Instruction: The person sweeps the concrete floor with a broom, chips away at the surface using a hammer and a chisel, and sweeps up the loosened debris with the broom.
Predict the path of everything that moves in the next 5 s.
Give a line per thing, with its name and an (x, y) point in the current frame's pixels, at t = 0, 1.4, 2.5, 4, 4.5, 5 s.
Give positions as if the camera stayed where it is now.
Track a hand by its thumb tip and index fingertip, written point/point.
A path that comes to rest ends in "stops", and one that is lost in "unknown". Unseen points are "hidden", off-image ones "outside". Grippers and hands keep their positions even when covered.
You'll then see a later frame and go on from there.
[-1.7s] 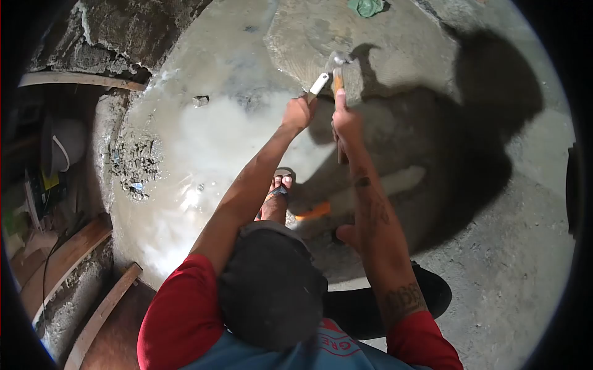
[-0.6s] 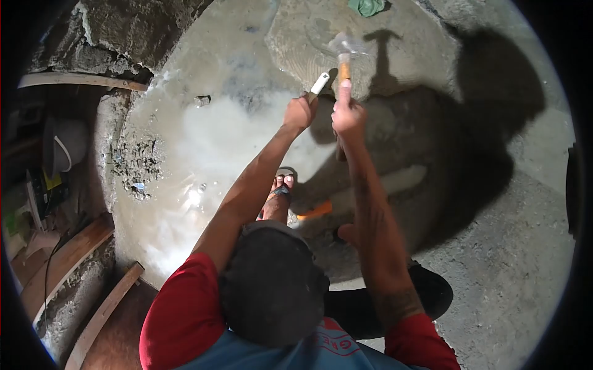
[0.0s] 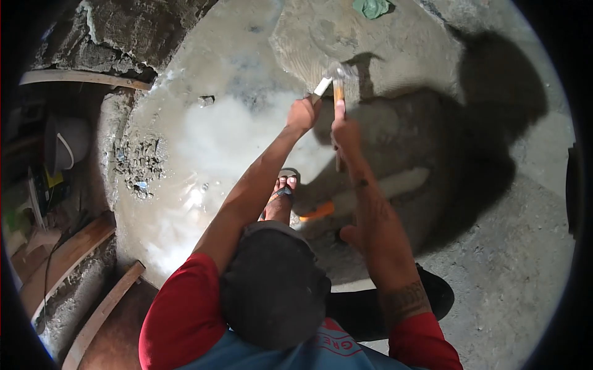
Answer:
claw hammer with wooden handle: (339, 102) (349, 88) (379, 143) (361, 124) (338, 98) (346, 94)
white-handled chisel: (319, 91) (319, 89) (306, 100) (310, 82) stops
left hand: (319, 100)/(310, 101) (319, 103)/(309, 103) (309, 112)/(299, 109) (307, 88)/(300, 88) (310, 93)/(304, 89) (311, 98)/(300, 96)
right hand: (340, 97)/(340, 119) (350, 91)/(343, 112) (383, 139)/(368, 162) (364, 125)/(353, 145) (338, 97)/(341, 121) (347, 87)/(338, 115)

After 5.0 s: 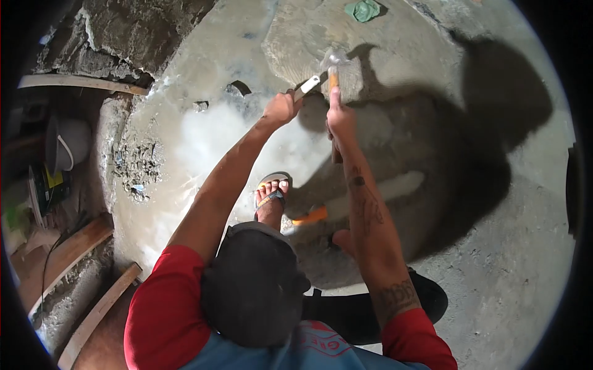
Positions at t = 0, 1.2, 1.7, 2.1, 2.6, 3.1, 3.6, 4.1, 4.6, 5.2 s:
claw hammer with wooden handle: (335, 97) (335, 112) (344, 98) (325, 86) (319, 87) (316, 87) (339, 97) (321, 103) (332, 88) (325, 93)
white-handled chisel: (304, 89) (296, 93) (296, 82) (296, 83) (290, 88) (293, 88) (289, 80) (302, 89) stops
left hand: (302, 102)/(290, 100) (293, 102)/(282, 103) (294, 92)/(283, 94) (292, 96)/(282, 98) (294, 97)/(280, 95) (297, 98)/(283, 98) (290, 92)/(278, 94) (304, 98)/(292, 98) stops
right hand: (335, 91)/(327, 118) (335, 114)/(326, 140) (342, 100)/(334, 125) (325, 83)/(316, 106) (319, 96)/(308, 112) (312, 98)/(307, 116) (339, 99)/(327, 124) (322, 96)/(315, 116) (333, 90)/(322, 111) (324, 91)/(316, 121)

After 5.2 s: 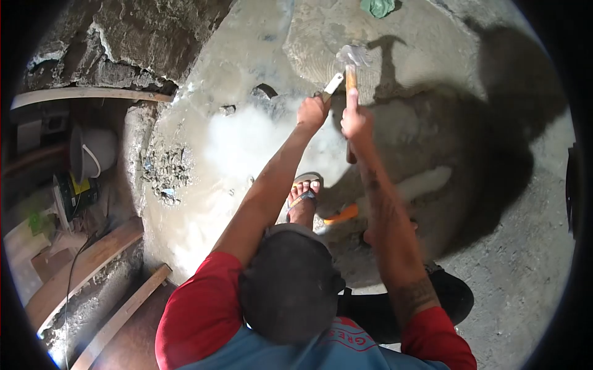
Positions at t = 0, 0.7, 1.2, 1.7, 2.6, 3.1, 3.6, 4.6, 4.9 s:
claw hammer with wooden handle: (351, 92) (349, 99) (368, 106) (357, 105) (365, 94) (352, 115) (371, 111) (368, 108) (366, 107)
white-handled chisel: (331, 88) (330, 89) (317, 85) (337, 87) (330, 76) (339, 99) (341, 91) stops
left hand: (331, 99)/(319, 103) (331, 101)/(318, 102) (318, 99)/(306, 100) (336, 99)/(323, 100) (333, 88)/(323, 93) (336, 107)/(328, 105) stops
right hand: (350, 90)/(344, 120) (349, 98)/(344, 122) (371, 102)/(362, 129) (360, 98)/(357, 120) (365, 86)/(361, 116) (355, 110)/(349, 137) (371, 110)/(354, 134) (373, 108)/(355, 131) (363, 105)/(352, 128)

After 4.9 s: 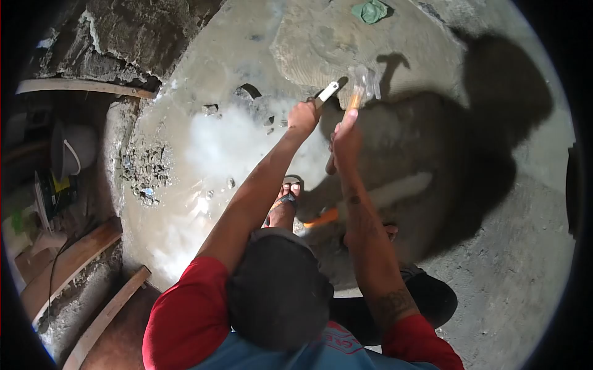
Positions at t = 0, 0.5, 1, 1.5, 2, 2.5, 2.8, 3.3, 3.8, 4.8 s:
claw hammer with wooden handle: (351, 111) (346, 107) (380, 153) (469, 250) (486, 281) (502, 246) (504, 238) (496, 266) (490, 284) (496, 295)
white-handled chisel: (324, 95) (324, 95) (313, 90) (225, 133) (351, 98) (456, 194) (460, 213) (463, 244) (457, 265) (480, 277)
stick broom: hidden hidden hidden hidden (173, 359) (173, 359) (173, 359) (173, 359) (161, 360) (175, 256)
left hand: (321, 107)/(310, 105) (321, 108)/(310, 107) (313, 105)/(299, 106) (233, 142)/(214, 138) (381, 112)/(360, 72) (476, 217)/(474, 195) (481, 238)/(483, 215) (157, 317)/(139, 310) (157, 367)/(156, 367) (182, 265)/(179, 250)
right hand: (348, 110)/(335, 132) (343, 105)/(334, 131) (388, 146)/(369, 170) (457, 251)/(444, 264) (504, 271)/(500, 265) (513, 246)/(494, 212) (510, 226)/(490, 194) (500, 261)/(482, 227) (493, 281)/(479, 248) (501, 292)/(497, 267)

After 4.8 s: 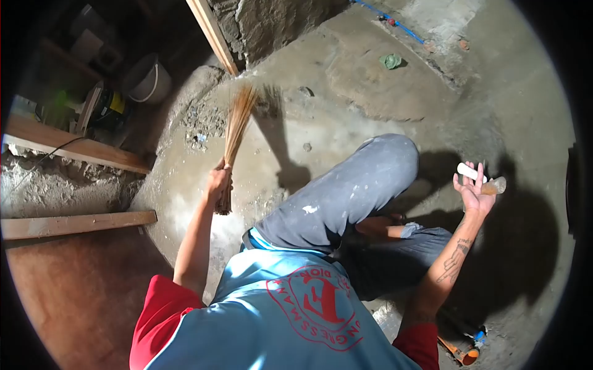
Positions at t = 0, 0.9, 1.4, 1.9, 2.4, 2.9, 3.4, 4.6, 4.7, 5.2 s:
white-handled chisel: (471, 173) (467, 168) (468, 169) (469, 171) (473, 175) (472, 171) (469, 157) (476, 162) (476, 162) (474, 157)
stick broom: (233, 148) (240, 160) (252, 143) (264, 162) (230, 135) (290, 103) (326, 132) (374, 125) (353, 91) (361, 119)
left hand: (229, 165)/(229, 159) (225, 187)/(225, 179) (248, 157)/(250, 158) (251, 179)/(253, 181) (210, 164)/(204, 152) (268, 128)/(260, 131) (300, 157)/(302, 148) (333, 131)/(335, 128) (329, 104)/(326, 103) (321, 128)/(322, 124)
right hand: (493, 178)/(480, 162) (490, 174)/(477, 157) (489, 174)/(477, 157) (491, 177)/(478, 159) (494, 186)/(483, 166) (493, 179)/(481, 162) (488, 165)/(478, 148) (497, 174)/(484, 154) (498, 175)/(484, 154) (495, 167)/(483, 150)

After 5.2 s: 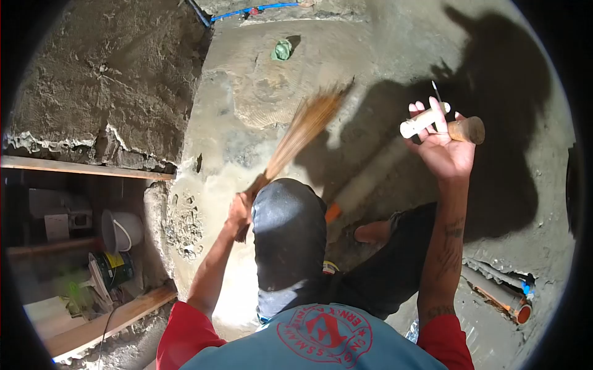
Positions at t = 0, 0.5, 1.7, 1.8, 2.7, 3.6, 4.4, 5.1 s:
claw hammer with wooden handle: (464, 129) (463, 129) (492, 141) (493, 143) (492, 138) (498, 151) (491, 144) (487, 142)
white-handled chisel: (423, 120) (425, 120) (459, 124) (459, 126) (455, 121) (465, 133) (457, 131) (452, 129)
stick broom: (283, 157) (304, 148) (371, 145) (368, 139) (348, 157) (362, 191) (353, 141) (370, 167)
left hand: (255, 196)/(255, 189) (291, 165)/(289, 154) (359, 163)/(355, 149) (364, 160)/(357, 144) (343, 175)/(337, 161) (360, 210)/(353, 196) (355, 153)/(348, 145) (365, 176)/(365, 158)
right hand: (459, 115)/(429, 99) (463, 116)/(429, 99) (488, 133)/(470, 109) (488, 134)/(470, 109) (490, 129)/(465, 104) (497, 141)/(477, 118) (490, 137)/(467, 116) (486, 134)/(462, 112)

